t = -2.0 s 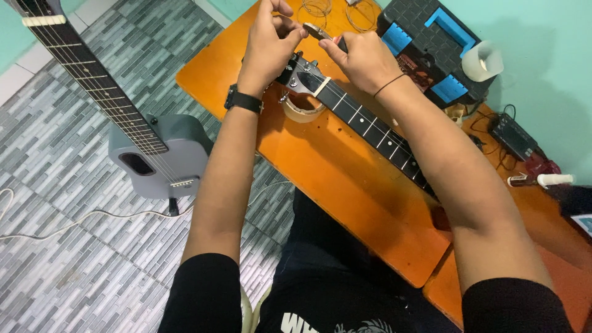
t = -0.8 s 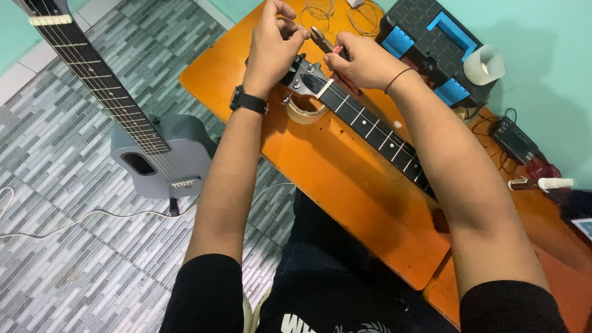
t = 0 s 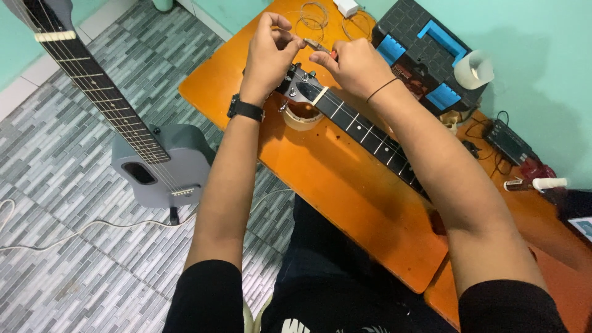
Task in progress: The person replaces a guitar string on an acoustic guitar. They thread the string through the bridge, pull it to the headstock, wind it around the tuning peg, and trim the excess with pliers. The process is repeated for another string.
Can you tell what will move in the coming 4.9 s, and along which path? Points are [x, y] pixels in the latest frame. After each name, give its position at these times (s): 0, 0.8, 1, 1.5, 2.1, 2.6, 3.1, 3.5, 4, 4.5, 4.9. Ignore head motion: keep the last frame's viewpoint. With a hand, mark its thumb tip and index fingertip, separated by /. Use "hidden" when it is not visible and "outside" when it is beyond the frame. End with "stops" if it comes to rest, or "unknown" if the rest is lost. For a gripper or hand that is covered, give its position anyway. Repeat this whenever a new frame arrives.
red-handled cutting pliers: [326, 51] [319, 48] [321, 51] [313, 44] [366, 66] [451, 110] [452, 155] [447, 153] [454, 158] stops
right hand: [310, 56]/[345, 68] [309, 47]/[341, 69] [312, 50]/[342, 75] [304, 39]/[336, 64] [364, 79]/[360, 76] [446, 125]/[444, 121] [457, 170]/[456, 151] [451, 171]/[451, 143] [471, 132]/[466, 133] [477, 137]/[470, 132] [493, 121]/[490, 122]

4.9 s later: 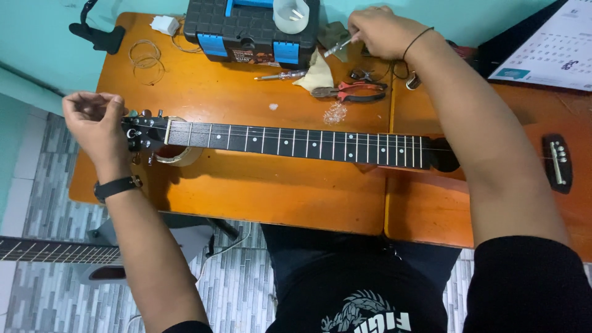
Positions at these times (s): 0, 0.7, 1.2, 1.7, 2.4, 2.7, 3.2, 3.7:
slim silver metal tool: [339, 46] [333, 59] [332, 60] [346, 57] stops
left hand: [116, 96]/[94, 99] [115, 97]/[93, 97] [114, 99]/[91, 101] [112, 99]/[90, 99] [114, 113]/[111, 97] [112, 96]/[108, 99] [109, 106]/[111, 103] [128, 114]/[130, 119]
right hand: [357, 39]/[357, 41] [348, 54]/[348, 53] [346, 63]/[349, 57] [340, 138]/[343, 126] [303, 195]/[306, 193] [305, 195]/[306, 195] [295, 200]/[298, 196] [127, 141]/[122, 147]

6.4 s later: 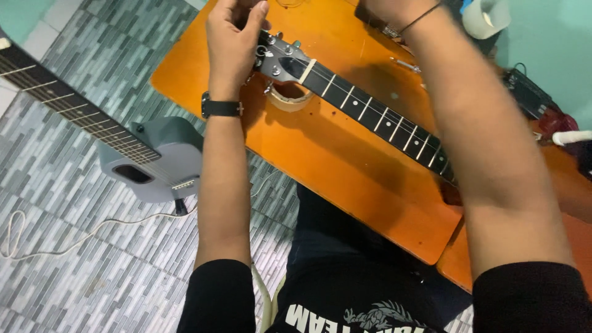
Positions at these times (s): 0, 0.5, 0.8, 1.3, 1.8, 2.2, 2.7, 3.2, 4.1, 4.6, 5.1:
coiled guitar string: outside outside outside outside outside outside outside outside outside [291, 31] [268, 35]
left hand: [263, 5]/[264, 0] outside/[259, 5] [258, 1]/[259, 4] [211, 3]/[220, 6] [226, 63]/[217, 40] [233, 64]/[232, 47] [232, 65]/[233, 46] [227, 68]/[220, 48] [227, 66]/[227, 51] [223, 52]/[222, 32] [226, 51]/[220, 28]

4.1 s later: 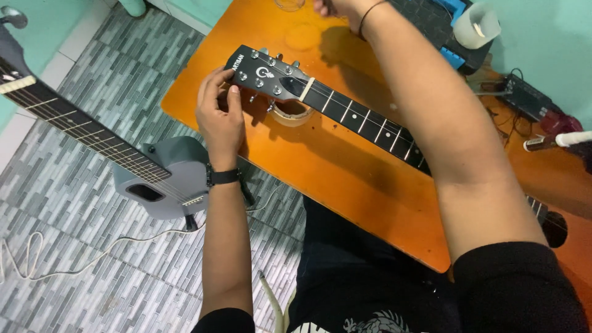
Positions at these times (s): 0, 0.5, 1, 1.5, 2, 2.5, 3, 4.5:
coiled guitar string: [310, 5] [291, 50] [270, 54] [266, 50] [271, 47] outside [523, 225] [494, 282]
left hand: [232, 86]/[232, 72] [228, 75]/[227, 56] [231, 73]/[225, 52] [231, 76]/[217, 46] [232, 74]/[218, 48] [221, 73]/[217, 54] [435, 198]/[447, 189] [534, 287]/[536, 286]
right hand: outside/[314, 10] [316, 43]/[315, 41] [294, 47]/[297, 41] [249, 45]/[252, 40] [265, 43]/[268, 45] outside outside/[591, 224] [506, 308]/[501, 284]

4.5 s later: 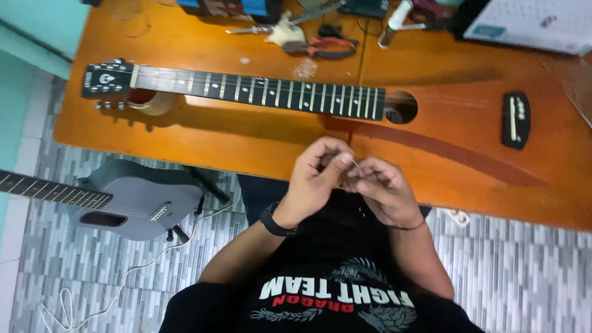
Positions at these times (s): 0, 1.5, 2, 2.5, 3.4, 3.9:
coiled guitar string: [352, 169] [362, 169] [358, 163] [373, 161] [368, 168] [358, 172]
left hand: [349, 155]/[353, 154] [353, 160]/[359, 157] [343, 148]/[352, 149] [365, 158]/[369, 151] [356, 164]/[363, 150] [357, 167]/[358, 163]
right hand: [356, 186]/[352, 168] [373, 163]/[382, 140] [361, 170]/[358, 172] [375, 153]/[372, 145] [393, 155]/[381, 153] [369, 182]/[361, 175]

